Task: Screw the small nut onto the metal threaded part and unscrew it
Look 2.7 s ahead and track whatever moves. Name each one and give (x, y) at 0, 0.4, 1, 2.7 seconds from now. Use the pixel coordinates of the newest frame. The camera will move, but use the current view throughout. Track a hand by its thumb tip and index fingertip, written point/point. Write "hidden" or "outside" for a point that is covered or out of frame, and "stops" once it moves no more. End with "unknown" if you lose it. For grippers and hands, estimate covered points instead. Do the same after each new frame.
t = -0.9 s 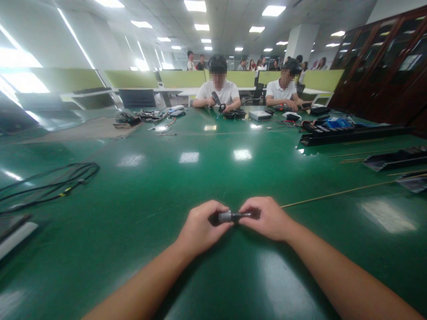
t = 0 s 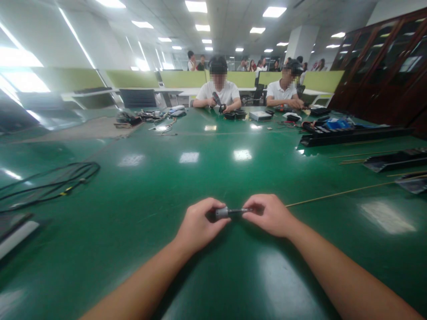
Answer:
metal threaded part with cylindrical body: (222, 212) (221, 211) (204, 195) outside
left hand: (227, 219)/(224, 211) (226, 218)/(224, 210) (215, 195)/(210, 193) (179, 257)/(193, 237)
right hand: (245, 215)/(244, 214) (246, 214)/(245, 213) (248, 201)/(247, 207) (244, 210)/(245, 210)

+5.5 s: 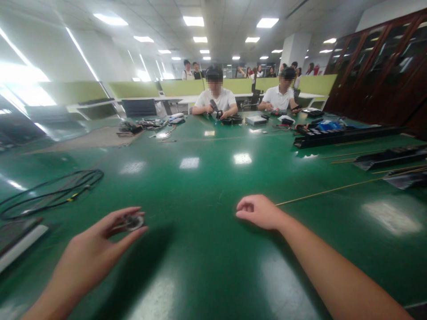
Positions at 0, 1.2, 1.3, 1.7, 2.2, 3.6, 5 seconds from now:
metal threaded part with cylindrical body: (133, 221) (218, 199) (215, 198) (215, 203) (216, 205) (221, 212) (223, 213)
left hand: (147, 225)/(140, 212) (224, 204)/(223, 200) (224, 203)/(219, 198) (225, 209)/(215, 203) (227, 212)/(218, 202) (230, 220)/(228, 212) (234, 223)/(230, 213)

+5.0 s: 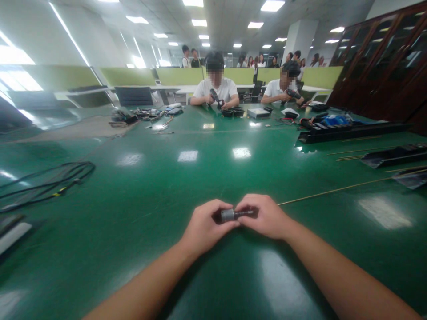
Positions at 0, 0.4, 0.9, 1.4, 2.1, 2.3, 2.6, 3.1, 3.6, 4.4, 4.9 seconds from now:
metal threaded part with cylindrical body: (228, 215) (227, 215) (228, 215) (227, 214) (227, 213) (226, 212) (225, 212) (223, 211) (221, 208) (149, 208) (88, 253)
small nut: (236, 214) (236, 214) (236, 214) (236, 213) (236, 212) (236, 211) (237, 210) (240, 208) (243, 205) hidden hidden
left hand: (238, 224)/(232, 212) (238, 223)/(233, 212) (238, 223)/(232, 212) (237, 222)/(232, 212) (237, 222)/(232, 211) (236, 220)/(231, 210) (236, 220)/(230, 209) (233, 217)/(228, 205) (232, 215)/(226, 204) (155, 200)/(162, 203) unknown
right hand: (240, 219)/(236, 216) (240, 220)/(236, 216) (241, 219)/(237, 216) (241, 218)/(237, 215) (241, 217)/(235, 212) (241, 216)/(235, 212) (242, 216)/(237, 211) (242, 213)/(238, 208) (243, 209)/(241, 205) (245, 201)/(243, 198) (243, 204)/(242, 201)

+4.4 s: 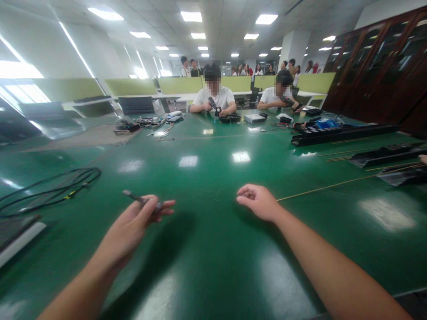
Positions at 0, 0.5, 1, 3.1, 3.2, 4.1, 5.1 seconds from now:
metal threaded part with cylindrical body: (152, 205) (103, 241) outside hidden (140, 223) (214, 209) (218, 213)
right hand: (238, 200)/(237, 197) (237, 203)/(236, 200) (236, 207)/(235, 203) (235, 215)/(234, 209) (235, 215)/(234, 209) (235, 218)/(229, 207) (231, 221)/(228, 214)

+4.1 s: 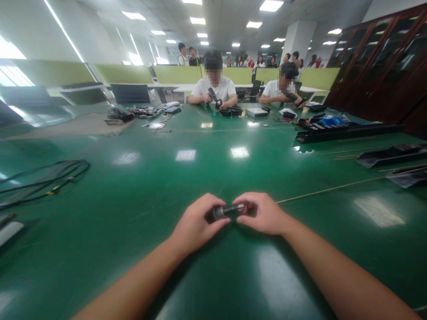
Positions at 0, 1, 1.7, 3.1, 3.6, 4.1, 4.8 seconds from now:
right hand: (239, 220)/(233, 208) (235, 223)/(231, 215) (233, 220)/(231, 219) (235, 220)/(234, 217) (235, 218)/(233, 215) (237, 216)/(235, 214) (238, 213)/(236, 212)

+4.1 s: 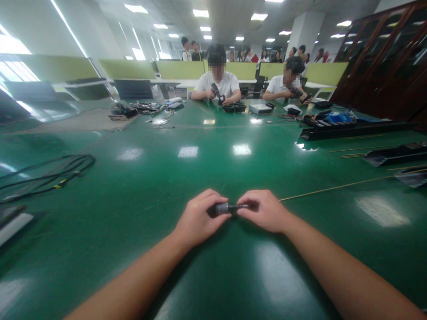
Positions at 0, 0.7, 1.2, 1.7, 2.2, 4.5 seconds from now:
metal threaded part with cylindrical body: (222, 208) (220, 207) (218, 206) (217, 205) (217, 204) outside
left hand: (228, 213)/(228, 203) (225, 212)/(227, 201) (225, 211)/(225, 201) (224, 210)/(224, 200) (223, 210)/(224, 200) (217, 230)/(228, 212)

